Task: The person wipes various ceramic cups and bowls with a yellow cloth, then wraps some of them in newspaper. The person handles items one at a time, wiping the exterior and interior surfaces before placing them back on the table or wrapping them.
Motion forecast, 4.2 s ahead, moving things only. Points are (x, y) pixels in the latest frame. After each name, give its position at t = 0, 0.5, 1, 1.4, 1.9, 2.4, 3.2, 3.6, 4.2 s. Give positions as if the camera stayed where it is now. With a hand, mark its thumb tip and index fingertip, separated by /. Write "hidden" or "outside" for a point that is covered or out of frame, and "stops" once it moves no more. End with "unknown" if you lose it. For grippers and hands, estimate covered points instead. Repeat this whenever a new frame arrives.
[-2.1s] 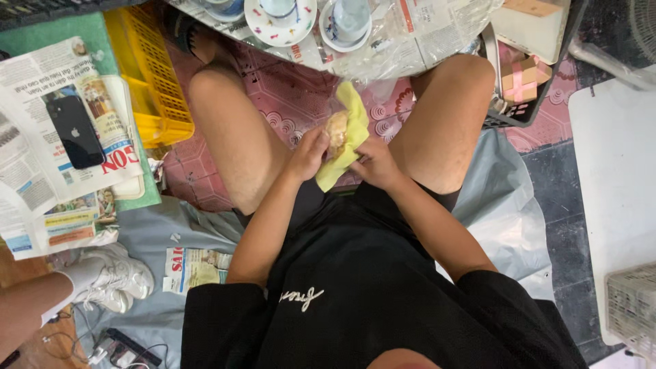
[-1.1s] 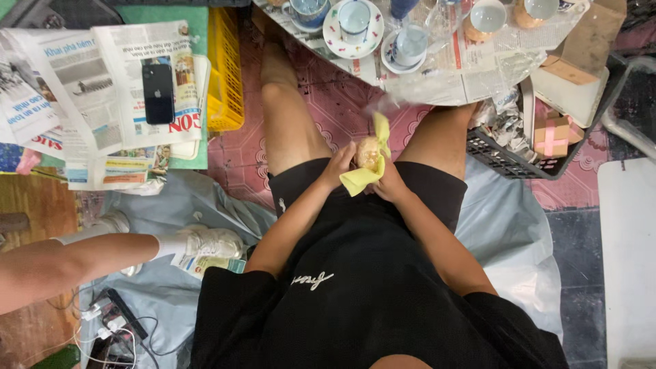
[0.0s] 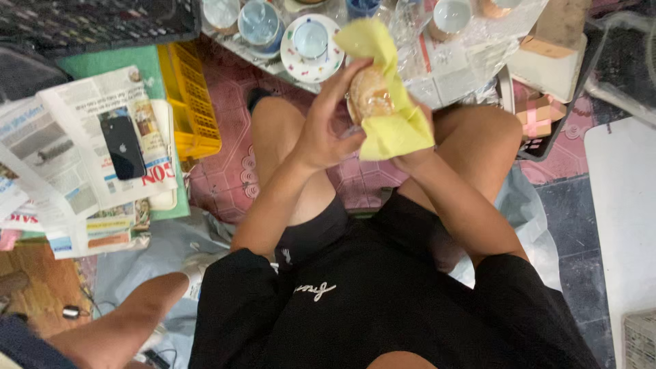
yellow cloth: (395, 113) outside outside outside outside outside outside outside outside
orange patterned ceramic cup: (370, 96) outside outside outside outside outside outside outside outside
left hand: (376, 131)/(364, 56) outside outside outside outside outside outside outside outside
right hand: (377, 121)/(378, 91) outside outside outside outside (365, 11)/outside outside (355, 21)/outside outside

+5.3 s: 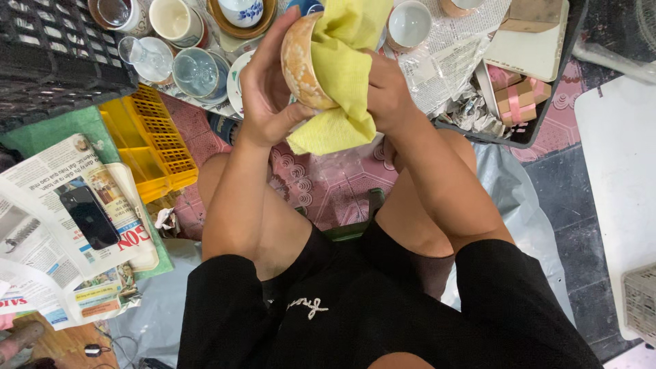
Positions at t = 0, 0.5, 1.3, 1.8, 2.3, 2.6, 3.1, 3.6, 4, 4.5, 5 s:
yellow cloth: (343, 77) (334, 77) (347, 77) (377, 57) (373, 73) (353, 80) (345, 89) (380, 65) (389, 47) (435, 72) (510, 65)
orange patterned ceramic cup: (306, 62) (313, 90) (333, 62) (346, 44) (351, 65) (338, 80) (339, 73) (339, 66) (339, 35) (364, 62) (409, 114)
left hand: (314, 114)/(293, 18) (297, 62)/(321, 71) (347, 103)/(338, 52) (343, 89)/(354, 49) (352, 94)/(335, 27) (348, 98)/(336, 56) (340, 82)/(343, 48) (350, 102)/(340, 26) (351, 75)/(338, 35) (373, 96)/(350, 27) (411, 139)/(418, 93)
right hand: (330, 98)/(329, 73) (318, 109)/(337, 32) (325, 91)/(348, 14) (361, 72)/(345, 53) (347, 92)/(337, 76) (329, 103)/(349, 36) (323, 93)/(341, 55) (362, 82)/(353, 35) (376, 62)/(368, 45) (440, 86)/(440, 66) (525, 66)/(508, 62)

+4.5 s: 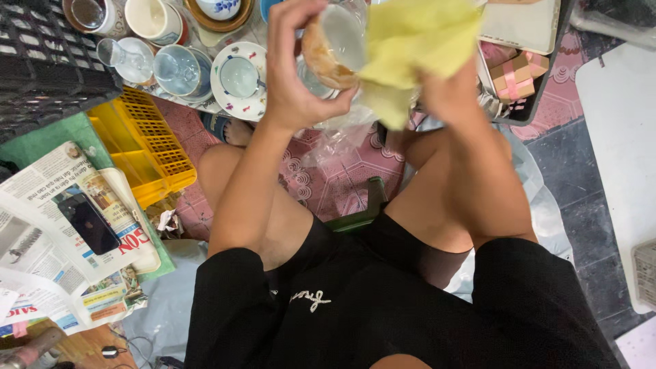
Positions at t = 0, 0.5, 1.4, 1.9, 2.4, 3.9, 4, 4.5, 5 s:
yellow cloth: (418, 49) (497, 34) (522, 23) (523, 27) (517, 22) (284, 71) (286, 72) (292, 46) (281, 84)
orange patterned ceramic cup: (336, 46) (398, 97) (379, 65) (383, 70) (387, 75) stops
left hand: (351, 81)/(316, 10) (401, 122)/(403, 74) (384, 91)/(386, 36) (433, 14)/outside (469, 6)/outside (259, 75)/(258, 24) (255, 68)/(262, 17) (211, 42)/(266, 27) (218, 52)/(268, 32)
right hand: (426, 64)/(423, 42) (513, 33)/(496, 31) (572, 15)/outside (536, 29)/(540, 27) (537, 37)/(535, 21) (287, 118)/(289, 85) (287, 113)/(288, 78) (301, 99)/(282, 78) (294, 109)/(295, 93)

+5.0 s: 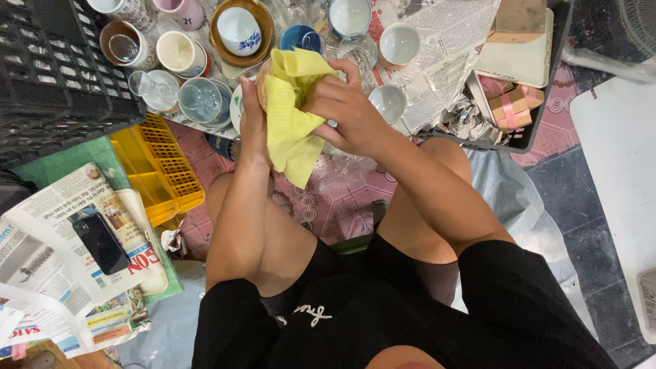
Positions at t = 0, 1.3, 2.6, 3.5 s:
yellow cloth: (294, 108) (310, 93) (321, 147) (483, 65)
orange patterned ceramic cup: (266, 84) (285, 77) hidden (375, 122)
left hand: (239, 80)/(282, 64) (319, 112)/(273, 49) (344, 121)/(339, 84) (381, 151)/(373, 88)
right hand: (305, 129)/(306, 115) (312, 114)/(320, 106) (335, 107)/(309, 42) (523, 54)/(494, 55)

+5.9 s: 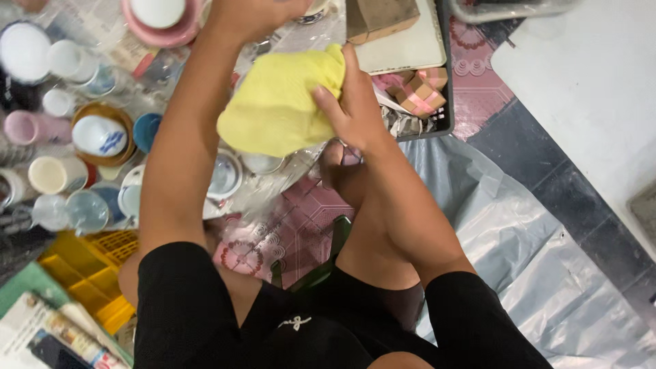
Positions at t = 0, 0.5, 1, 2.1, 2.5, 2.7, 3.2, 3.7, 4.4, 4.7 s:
yellow cloth: (282, 103) (248, 100) (148, 280) (152, 245) (164, 227) (163, 239) (163, 233) (193, 195) (164, 248) (161, 273)
light blue floral bowl: hidden (155, 262) (108, 285) (124, 218) (125, 224) (133, 222) (131, 222) (138, 208) (131, 206) (144, 219)
right hand: (322, 87)/(335, 57) (254, 100)/(285, 75) (191, 321)/(140, 288) (166, 249)/(149, 243) (179, 240)/(155, 230) (175, 242)/(157, 236) (177, 240)/(157, 232) (203, 212)/(184, 207) (176, 258)/(165, 245) (178, 258)/(157, 250)

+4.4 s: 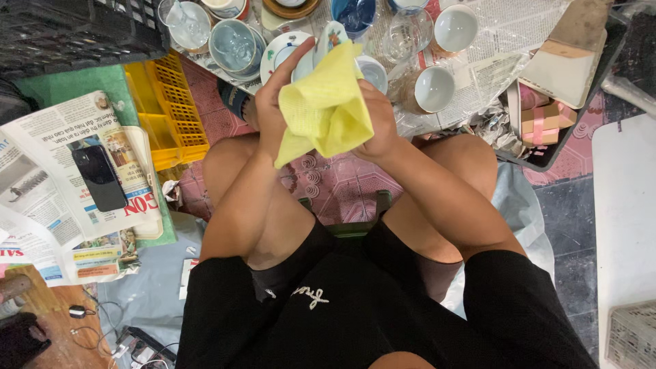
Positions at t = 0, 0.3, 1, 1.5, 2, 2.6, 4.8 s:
yellow cloth: (323, 108) (299, 129) (315, 79) (339, 64) (261, 84) (275, 63) (588, 107)
light blue floral bowl: (326, 46) (306, 70) (316, 86) (324, 98) (344, 61) (339, 34) (489, 87)
left hand: (328, 94)/(308, 42) (319, 94)/(319, 65) (311, 93)/(318, 74) (341, 121)/(323, 68) (309, 80)/(309, 57) (314, 93)/(312, 67) (460, 107)/(516, 59)
right hand: (324, 124)/(328, 105) (320, 125)/(317, 105) (343, 119)/(356, 32) (377, 109)/(345, 66) (324, 115)/(313, 78) (335, 104)/(344, 86) outside/(653, 120)

